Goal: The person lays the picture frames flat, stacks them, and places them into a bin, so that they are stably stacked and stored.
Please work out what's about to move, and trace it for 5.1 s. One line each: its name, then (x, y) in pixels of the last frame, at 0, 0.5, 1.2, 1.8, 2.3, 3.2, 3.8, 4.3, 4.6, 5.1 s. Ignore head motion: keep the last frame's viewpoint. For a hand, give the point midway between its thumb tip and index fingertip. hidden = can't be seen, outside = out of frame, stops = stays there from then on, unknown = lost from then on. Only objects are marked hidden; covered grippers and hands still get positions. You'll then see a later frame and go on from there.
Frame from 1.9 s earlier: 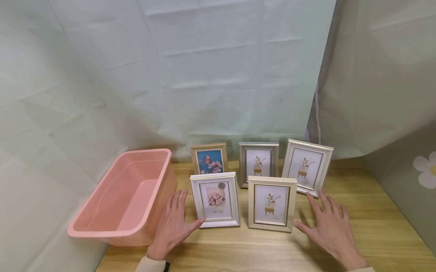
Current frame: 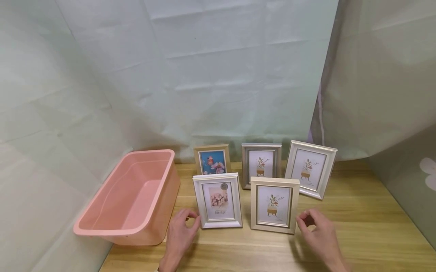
white picture frame with pink bouquet print: (218, 201) (218, 201) (218, 201) (217, 201) (216, 202) (216, 213) (217, 221) (219, 227) (222, 228) (226, 230)
left hand: (190, 219) (188, 224) (192, 220) (195, 224) (195, 224) (182, 223) (172, 217) unknown
right hand: (292, 221) (257, 221) (228, 198) (222, 179) (219, 180) (228, 192) (238, 207) (245, 219) (249, 221) (251, 225)

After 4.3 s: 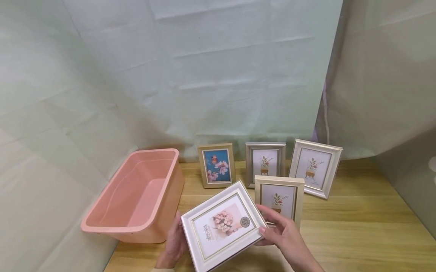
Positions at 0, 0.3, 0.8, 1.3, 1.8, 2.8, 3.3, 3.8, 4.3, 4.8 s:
white picture frame with pink bouquet print: (223, 225) (226, 227) (230, 229) (228, 232) (225, 231) (224, 227) stops
right hand: (249, 218) (253, 220) (255, 224) (250, 236) (247, 239) (243, 241) stops

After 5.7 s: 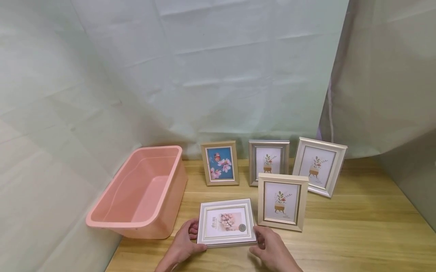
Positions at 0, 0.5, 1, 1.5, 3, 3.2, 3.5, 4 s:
left hand: (194, 235) (196, 230) (219, 223) (241, 221) (255, 220) (256, 221) (255, 222) (252, 222)
right hand: (244, 240) (248, 240) (270, 220) (289, 202) (293, 186) (294, 187) (299, 186) (300, 190)

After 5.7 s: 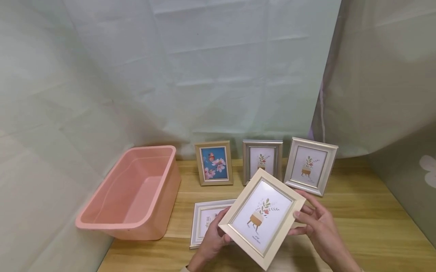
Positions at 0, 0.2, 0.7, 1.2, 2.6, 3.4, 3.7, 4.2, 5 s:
cream picture frame with potted plant print: (262, 217) (262, 218) (258, 218) (252, 219) (237, 211) (225, 215) (222, 216) stops
left hand: (226, 219) (224, 220) (219, 219) (208, 219) (205, 223) (196, 226) stops
right hand: (287, 203) (286, 204) (282, 209) (274, 217) (254, 220) (242, 225) (240, 228) stops

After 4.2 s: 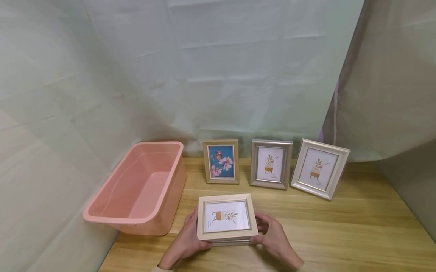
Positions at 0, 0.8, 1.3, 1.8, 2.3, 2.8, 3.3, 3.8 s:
left hand: (199, 225) (200, 225) (196, 226) (195, 224) (195, 221) (193, 205) (193, 181) unknown
right hand: (244, 229) (246, 230) (250, 226) (243, 197) (235, 170) (228, 151) (224, 149) unknown

